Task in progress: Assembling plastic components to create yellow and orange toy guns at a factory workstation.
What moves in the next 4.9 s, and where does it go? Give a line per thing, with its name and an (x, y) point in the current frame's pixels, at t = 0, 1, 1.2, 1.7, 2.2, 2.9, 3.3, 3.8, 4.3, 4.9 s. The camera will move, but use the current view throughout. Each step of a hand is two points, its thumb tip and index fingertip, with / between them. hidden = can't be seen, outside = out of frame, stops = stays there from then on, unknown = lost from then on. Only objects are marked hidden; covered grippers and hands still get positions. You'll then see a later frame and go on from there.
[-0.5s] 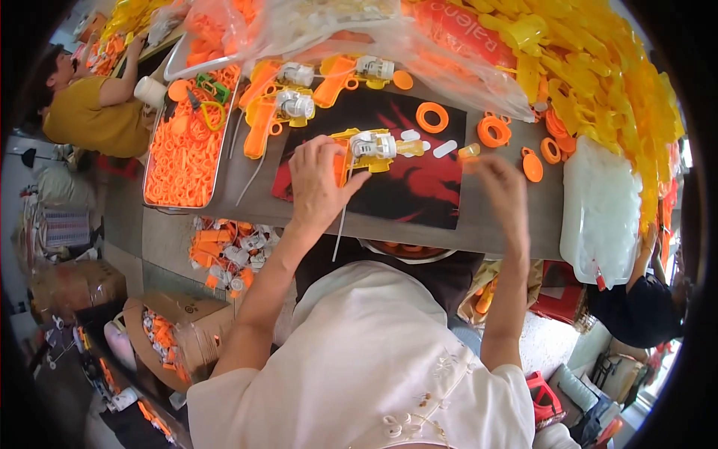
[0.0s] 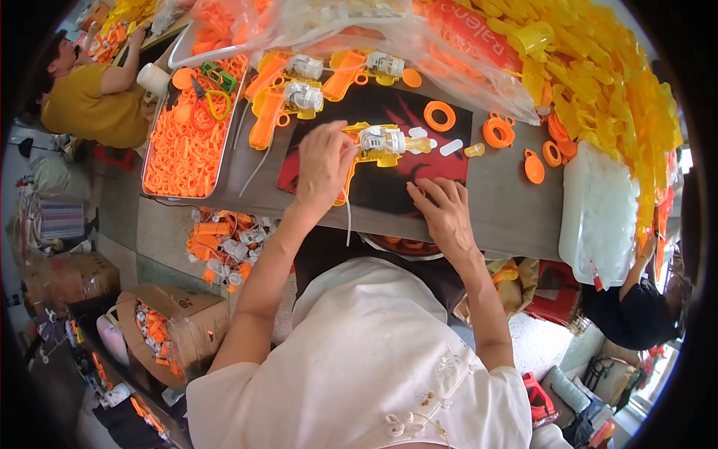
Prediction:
yellow and orange toy gun assembly: (363, 146) (364, 148) (360, 146) (358, 141) (356, 139) (364, 127) (401, 84) (389, 92) stops
yellow toy gun half shell: hidden hidden hidden hidden hidden hidden hidden (584, 81) (485, 131) (417, 183)
left hand: (356, 150)/(350, 133) (363, 151)/(351, 138) (355, 147)/(349, 130) (362, 152)/(357, 143) (357, 160)/(368, 144) (364, 155)/(372, 127) (386, 111)/(397, 86) (382, 148)/(391, 135) (392, 158)/(390, 120) (404, 223)/(409, 200)
right hand: (421, 205)/(414, 186) (372, 195)/(364, 172) (374, 183)/(370, 159) (384, 159)/(381, 133) (376, 158)/(379, 136) (419, 164)/(427, 137) (481, 151)/(491, 136) (579, 95)/(582, 90) (527, 163)/(527, 156) (544, 116)/(547, 117)

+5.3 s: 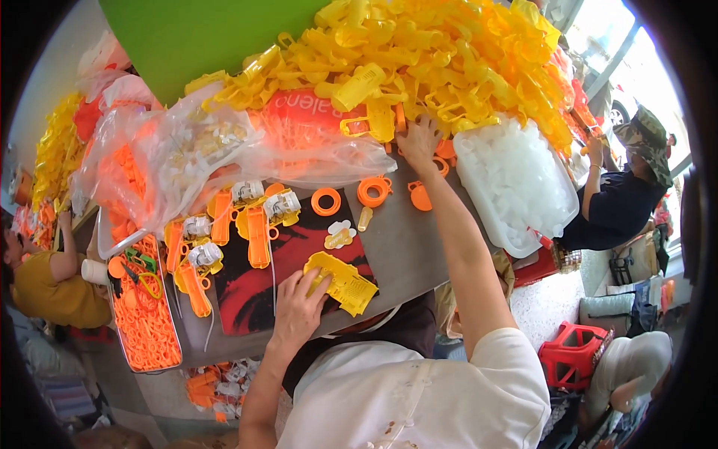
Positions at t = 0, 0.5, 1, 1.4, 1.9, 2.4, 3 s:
yellow toy gun half shell: (339, 281) (306, 280) (303, 290) (303, 290) (303, 290) (301, 265) (298, 263)
white motor unit with orange battery holder: hidden (426, 83) (381, 210) (290, 264) (367, 256) (373, 253) (374, 261)
left hand: (321, 299)/(326, 278) (298, 295)/(287, 274) (304, 209)/(304, 189) (293, 243)/(293, 228) (289, 256)/(283, 231) (293, 272)/(282, 254) (285, 267)/(287, 247)
right hand: (399, 131)/(409, 126) (450, 75)/(434, 76) (410, 193)/(381, 182) (327, 257)/(292, 212) (370, 201)/(358, 209) (331, 264)/(332, 260) (321, 266)/(325, 261)

